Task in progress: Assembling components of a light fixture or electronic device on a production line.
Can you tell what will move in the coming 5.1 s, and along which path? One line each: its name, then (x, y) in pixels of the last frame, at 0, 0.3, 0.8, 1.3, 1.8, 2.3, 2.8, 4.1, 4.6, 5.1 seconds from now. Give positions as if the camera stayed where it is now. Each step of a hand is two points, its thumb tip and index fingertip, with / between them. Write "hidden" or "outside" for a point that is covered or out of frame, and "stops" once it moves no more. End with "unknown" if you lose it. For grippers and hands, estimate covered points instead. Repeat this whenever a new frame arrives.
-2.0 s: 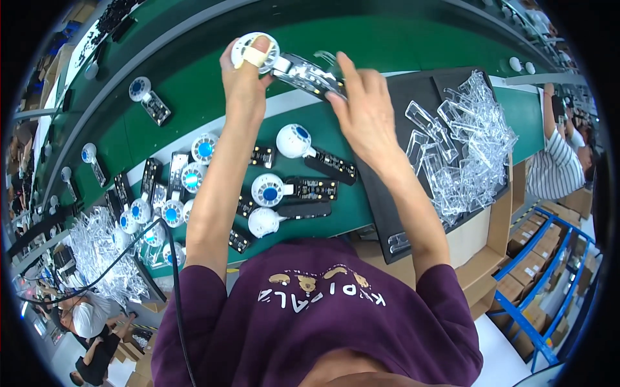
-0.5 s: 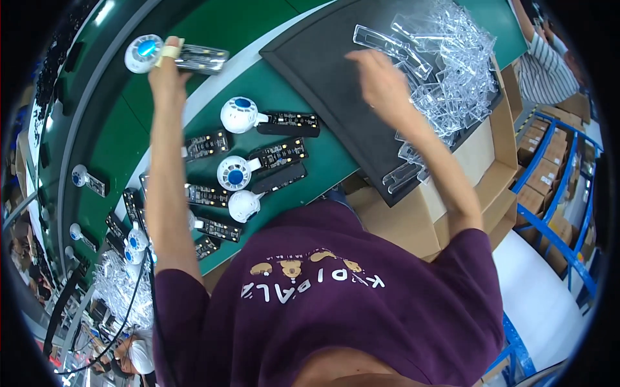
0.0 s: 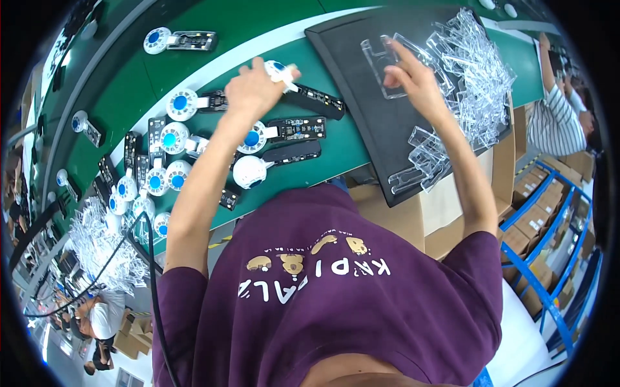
white round-headed device with black handle: (295, 89) (296, 83) (268, 64) (257, 54) (272, 88) (80, 150) stops
white round-headed device with black handle: (201, 102) (201, 102) (201, 102) (201, 102) (201, 102) (201, 102) (226, 86) (284, 59) (264, 56) (264, 106)
clear plastic cover: (381, 68) (329, 86) (287, 70) (285, 57) (315, 66) (130, 93) stops
clear plastic cover: hidden (414, 52) (414, 52) (414, 52) (414, 52) (409, 52) (396, 58) (303, 71) (295, 66) (297, 79)
left hand: (295, 79)/(262, 71) (304, 75)/(277, 48) (275, 45)/(263, 31) (260, 56)/(259, 34) (323, 59)/(304, 33) (209, 34)/(188, 32) (221, 102)/(213, 65) (271, 31)/(262, 28) (253, 54)/(264, 42) (306, 89)/(275, 58)
right hand: (389, 76)/(383, 57) (335, 94)/(336, 71) (296, 85)/(304, 50) (293, 76)/(296, 33) (365, 38)/(331, 46) (406, 54)/(403, 37) (383, 55)/(400, 55) (306, 92)/(316, 60) (305, 86)/(301, 45) (350, 42)/(314, 52)

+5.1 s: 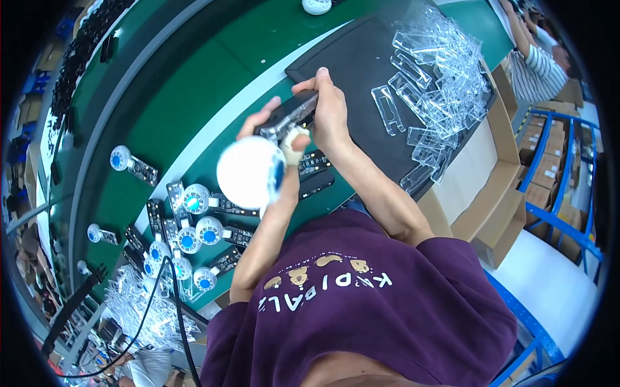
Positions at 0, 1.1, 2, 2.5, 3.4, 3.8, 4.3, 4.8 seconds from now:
white round-headed device with black handle: (266, 150) (128, 180) stops
white round-headed device with black handle: (318, 5) (288, 14) (230, 111) (258, 164) (115, 204) stops
white round-headed device with black handle: (310, 164) (310, 164) (310, 164) (310, 164) (283, 163) (261, 130) (278, 124) (241, 135)
clear plastic cover: (289, 117) (137, 192) stops
clear plastic cover: (387, 109) (370, 83) (244, 122) (286, 138) (146, 174) stops
clear plastic cover: hidden hidden hidden hidden (383, 108) (384, 107) (293, 126) (267, 132)
left hand: (302, 132)/(266, 111) (287, 12)/(261, 23) (218, 121)/(225, 104) (288, 135)/(268, 115) (288, 176)/(263, 144) (244, 120)/(230, 113) (257, 104)/(244, 98) (221, 139)/(237, 113)
right hand: (324, 73)/(297, 91) (384, 102)/(370, 87) (263, 131)/(247, 93) (312, 87)/(292, 112) (372, 68)/(365, 55) (391, 107)/(373, 97) (302, 140)/(297, 109) (282, 141)/(268, 108)

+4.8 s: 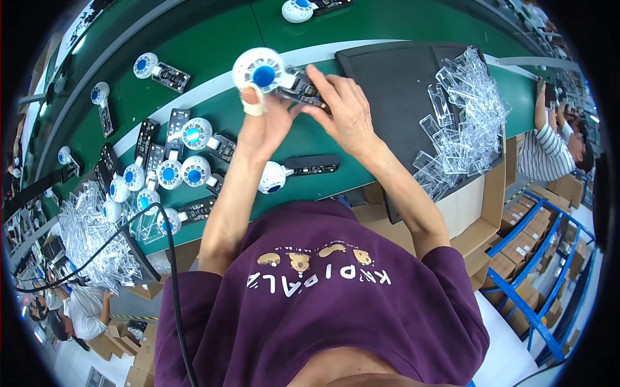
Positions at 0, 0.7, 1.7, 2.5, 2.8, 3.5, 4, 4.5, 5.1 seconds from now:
white round-headed device with black handle: (281, 79) (291, 128) (157, 62) stops
white round-headed device with black handle: (312, 8) (312, 8) (252, 21) (270, 59) (274, 75) (243, 17) stops
white round-headed device with black handle: (290, 171) (290, 171) (290, 171) (290, 171) (290, 171) (290, 171) (330, 144) (348, 96) (328, 81)
clear plastic cover: (305, 89) (318, 104) (164, 72) (164, 72) (164, 72) (164, 72) (164, 72) (164, 72) hidden
clear plastic cover: (440, 104) (440, 104) (389, 66) (295, 67) (320, 81) (279, 23) hidden hidden hidden
clear plastic cover: hidden hidden hidden hidden hidden (441, 123) (401, 97) (397, 103) (334, 97)
left hand: (260, 74)/(281, 62) (337, 105)/(311, 74) (250, 12)/(226, 19) (267, 49)/(267, 39) (303, 55)/(299, 47) (267, 49)/(247, 34) (307, 165)/(312, 128) (330, 66)/(330, 70) (308, 46)/(305, 41)
right hand: (309, 108)/(314, 70) (348, 62)/(325, 71) (394, 74)/(396, 67) (294, 83)/(300, 48) (346, 63)/(331, 64) (429, 132)/(432, 114) (422, 96)/(433, 84) (407, 112)/(401, 89) (339, 116)/(349, 85)

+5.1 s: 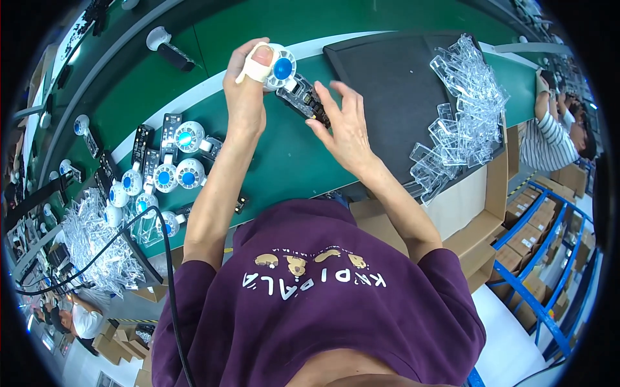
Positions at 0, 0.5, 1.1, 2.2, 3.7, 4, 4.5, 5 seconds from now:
white round-headed device with black handle: (291, 82) (251, 87) (305, 49) (123, 103) stops
white round-headed device with black handle: (203, 143) (203, 143) (203, 143) (251, 129) (267, 109) (256, 113) (310, 108) (202, 39)
clear plastic cover: (304, 99) (290, 95) (342, 76) (135, 105) (135, 105) (135, 105) (135, 105) hidden
clear plastic cover: hidden hidden hidden (371, 81) (282, 122) (277, 128) (331, 117) (209, 53)
left hand: (265, 47)/(267, 41) (276, 78)/(271, 63) (302, 47)/(293, 42) (254, 121)/(248, 87) (256, 83)/(246, 76) (263, 98)/(277, 96) (339, 99)/(332, 82) (202, 36)/(185, 44)
right hand: (315, 118)/(321, 83) (302, 100)/(304, 75) (364, 69)/(361, 74) (381, 96)/(385, 76) (288, 150)/(291, 121) (289, 147)/(299, 116) (364, 99)/(339, 107) (422, 140)/(430, 123)

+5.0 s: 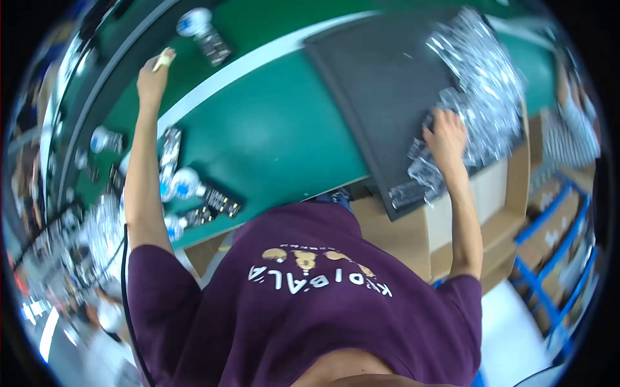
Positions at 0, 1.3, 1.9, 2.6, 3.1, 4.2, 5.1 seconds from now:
white round-headed device with black handle: hidden (140, 174) (139, 160) (135, 179) (200, 56) hidden (67, 238)
white round-headed device with black handle: (201, 191) (201, 191) (201, 191) (201, 191) (201, 191) (202, 183) (218, 115)
clear plastic cover: (441, 118) (334, 103) (107, 218) (118, 216) (215, 74) hidden (73, 235)
clear plastic cover: hidden (357, 102) (357, 102) (357, 102) (344, 87) (201, 198) (224, 168)
left hand: (168, 55)/(159, 64) (147, 193)/(123, 174) (130, 135)/(154, 103) (180, 137)/(182, 114) (224, 35)/(230, 37) (196, 168)/(196, 158) (230, 106)/(234, 92)
right hand: (426, 129)/(435, 109) (410, 86)/(389, 65) (186, 151)/(179, 122) (239, 105)/(232, 101) (343, 88)/(348, 75) (237, 196)/(226, 177) (295, 113)/(290, 119)

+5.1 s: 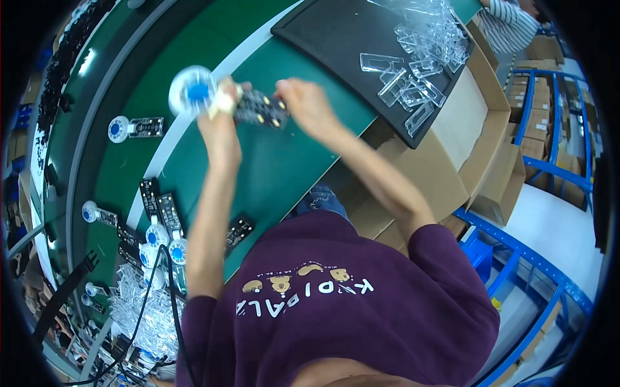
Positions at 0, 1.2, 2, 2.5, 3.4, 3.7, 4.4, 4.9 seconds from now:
white round-headed device with black handle: (223, 99) (99, 220) stops
white round-headed device with black handle: (154, 220) (154, 203) (162, 158) (167, 161) (131, 108) (129, 118) stops
white round-headed device with black handle: hidden (211, 7) (211, 7) (211, 7) (211, 7) (204, 10) (115, 129) (131, 202)
clear plastic cover: (260, 108) (96, 261) (96, 261) (96, 261) hidden hidden hidden hidden
clear plastic cover: (381, 64) (227, 119) (185, 164) (197, 151) (144, 115) (136, 129) stops
clear plastic cover: hidden hidden hidden hidden (396, 85) (382, 75) (378, 21) (175, 163)
left hand: (231, 89)/(226, 85) (166, 228)/(143, 220) (119, 200)/(116, 159) (159, 169)/(163, 150) (137, 87)/(126, 103) (186, 37)/(163, 58) (129, 86)/(126, 89) (137, 151)/(141, 147)
right hand: (289, 82)/(285, 92) (246, 133)/(229, 115) (191, 185)/(168, 163) (191, 170)/(179, 147) (396, 79)/(403, 77) (377, 79)/(389, 68) (362, 10)/(360, 3) (185, 169)/(169, 146)

